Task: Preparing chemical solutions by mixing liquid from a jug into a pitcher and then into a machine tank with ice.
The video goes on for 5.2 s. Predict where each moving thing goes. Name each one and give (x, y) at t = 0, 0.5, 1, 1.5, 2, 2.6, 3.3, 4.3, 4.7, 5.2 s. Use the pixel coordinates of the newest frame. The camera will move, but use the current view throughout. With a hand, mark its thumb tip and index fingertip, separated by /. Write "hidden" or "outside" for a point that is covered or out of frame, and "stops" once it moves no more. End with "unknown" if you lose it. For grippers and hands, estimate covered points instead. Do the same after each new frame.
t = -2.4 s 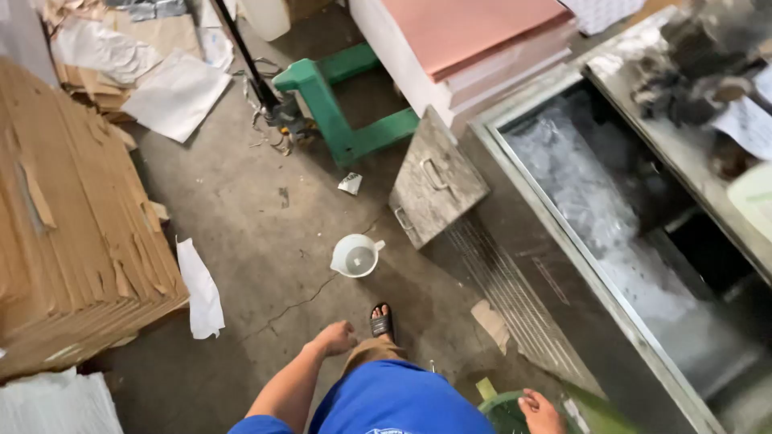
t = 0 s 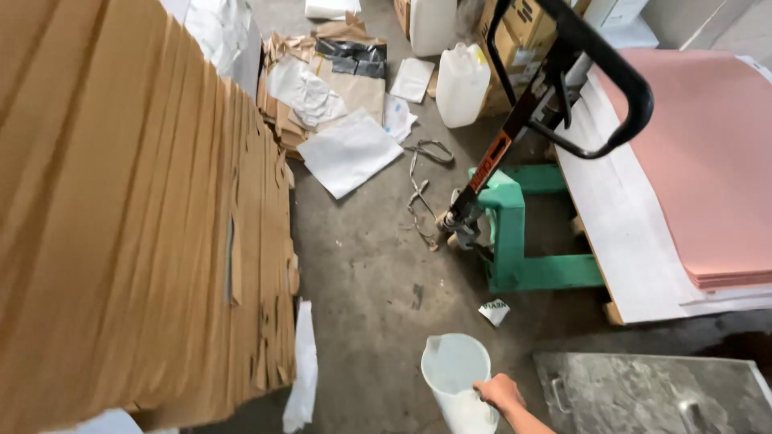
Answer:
translucent plastic measuring pitcher: (458, 380) (423, 247) (443, 152) (468, 99) (490, 107) (486, 54) (486, 54) (486, 54) (486, 72) (491, 76)
white jug with yellow label: (462, 84) (462, 84) (462, 84) (462, 84) (462, 84) (462, 84) (444, 84) (422, 69) stops
small white screw cap: (461, 48) (461, 48) (461, 48) (461, 48) (461, 48) (461, 48) (458, 72) (426, 123) stops
right hand: (476, 391)/(488, 397) (439, 279)/(441, 290) (448, 185)/(450, 195) (472, 123)/(472, 137) (478, 135)/(474, 144) (480, 87)/(494, 82) (440, 74)/(440, 80) (461, 116)/(469, 127) (482, 125)/(492, 123) (482, 119)/(499, 120)

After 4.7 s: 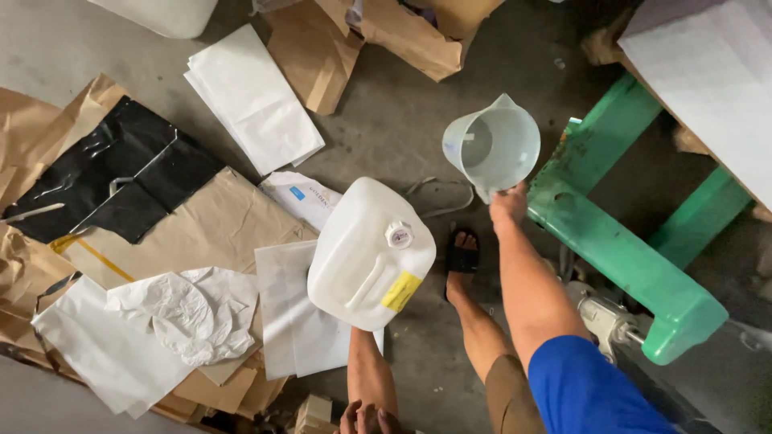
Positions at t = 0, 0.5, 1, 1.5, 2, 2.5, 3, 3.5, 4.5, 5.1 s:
translucent plastic measuring pitcher: (493, 146) (496, 130) (534, 204) stops
white jug with yellow label: (370, 253) (370, 253) (370, 253) (370, 253) (370, 253) (370, 253) (387, 251) (408, 289) (403, 280) (403, 284)
small white screw cap: (399, 235) (399, 235) (389, 223) hidden hidden hidden (368, 295) (379, 307) (445, 256) (456, 237)
left hand: (375, 399)/(368, 396) (366, 396)/(356, 393) (374, 397)/(363, 388) (369, 402)/(359, 392) (365, 396)/(357, 389) (366, 399)/(359, 394) (383, 401)/(374, 393) (335, 381)/(342, 375) (293, 323)/(297, 310) (290, 340)/(294, 329)
right hand: (497, 186)/(512, 172) (493, 180)/(523, 163) (387, 241)/(398, 215) (399, 255)/(402, 218) (406, 249)/(401, 244) (395, 248)/(390, 236) (358, 326)/(364, 293) (379, 349)/(388, 311) (478, 295)/(481, 265) (493, 266)/(494, 244)

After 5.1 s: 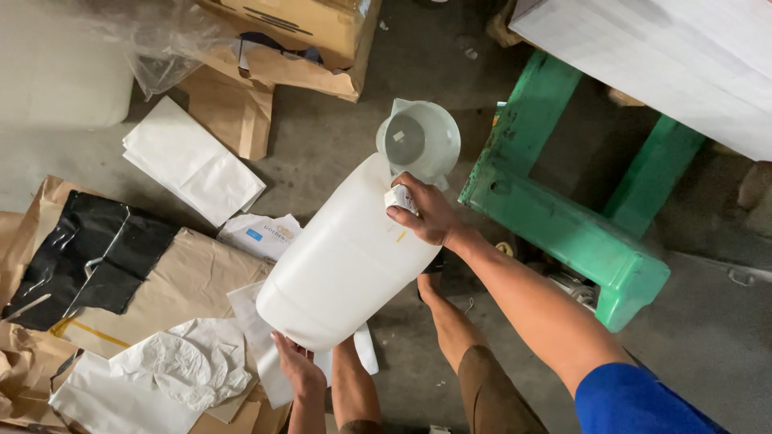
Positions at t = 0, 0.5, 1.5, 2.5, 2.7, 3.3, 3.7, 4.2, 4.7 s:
white jug with yellow label: (347, 256) (363, 242) (342, 258) (346, 264) (342, 264) (342, 266) (345, 267) (355, 257) (356, 264)
small white screw cap: (401, 200) (417, 192) (404, 193) (421, 187) (422, 190) (432, 197) (442, 201) (458, 203) (450, 207)
left hand: (272, 335)/(284, 326) (285, 319)/(301, 303) (266, 343)/(279, 328) (257, 361)/(273, 343) (252, 359)/(274, 342) (245, 360)/(269, 343) (248, 360)/(272, 343) (265, 355)/(280, 339) (277, 367)/(294, 350)
right hand: (390, 212)/(394, 192) (408, 206)/(410, 186) (392, 205)/(397, 188) (413, 201)/(413, 186) (414, 203)/(414, 188) (424, 212)/(422, 191) (435, 217)/(430, 194) (451, 220)/(442, 192) (443, 220)/(441, 197)

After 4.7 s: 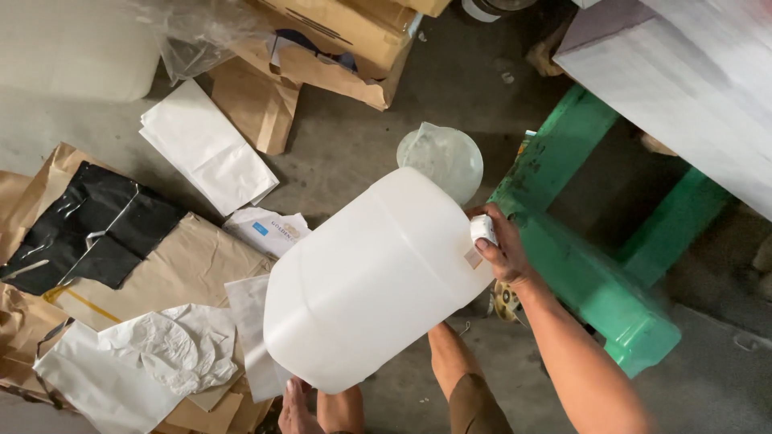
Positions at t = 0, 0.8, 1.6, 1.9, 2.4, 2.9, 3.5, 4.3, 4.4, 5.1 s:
translucent plastic measuring pitcher: (442, 159) (442, 159) (442, 159) (442, 159) (442, 159) (442, 159) (442, 159) (442, 159) (442, 159) (449, 143)
white jug with yellow label: (376, 280) (374, 280) (315, 266) (298, 277) (266, 270) (298, 269) (319, 256) (313, 269) (308, 275) (332, 249)
small white screw cap: (482, 230) (481, 214) (365, 258) (319, 279) (299, 286) (361, 266) (371, 263) (382, 260) (386, 253) (390, 265)
left hand: (288, 381)/(304, 364) (295, 390)/(317, 370) (275, 333)/(298, 317) (275, 323)/(297, 309) (274, 320)/(276, 307) (321, 294)/(290, 280) (369, 271)/(364, 261) (369, 263)/(362, 254) (368, 263)/(361, 255) (357, 281)/(354, 269)
right hand: (476, 243)/(472, 220) (478, 226)/(471, 203) (360, 278)/(365, 240) (316, 300)/(322, 263) (289, 300)/(308, 270) (357, 283)/(361, 249) (397, 264)/(391, 250) (388, 271)/(372, 239) (388, 262)/(394, 239) (464, 156)/(472, 160)

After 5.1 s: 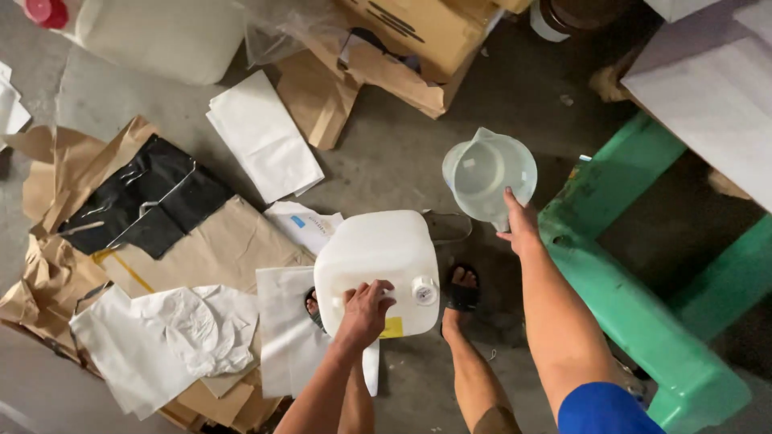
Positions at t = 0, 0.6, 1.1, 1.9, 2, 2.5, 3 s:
translucent plastic measuring pitcher: (491, 176) (509, 244) (519, 297) (491, 331) (507, 342) outside outside
white jug with yellow label: (376, 272) (431, 278) (530, 151) (554, 185) stops
small white screw cap: (423, 291) (450, 244) (558, 108) (606, 124) stops
left hand: (390, 302)/(389, 289) (419, 270)/(410, 282) (496, 151)/(488, 156) unknown
right hand: (505, 191)/(511, 194) (509, 284)/(502, 280) (515, 343)/(507, 338) (487, 382)/(470, 379) (496, 406)/(478, 398) outside outside

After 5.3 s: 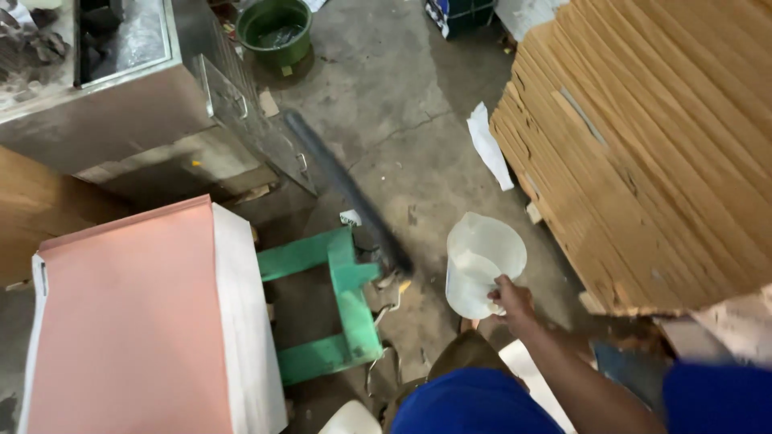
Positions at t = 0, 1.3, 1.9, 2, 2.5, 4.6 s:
translucent plastic measuring pitcher: (484, 264) (480, 13) outside outside outside hidden
right hand: (494, 278)/(491, 289) (492, 3)/(500, 19) outside outside outside unknown

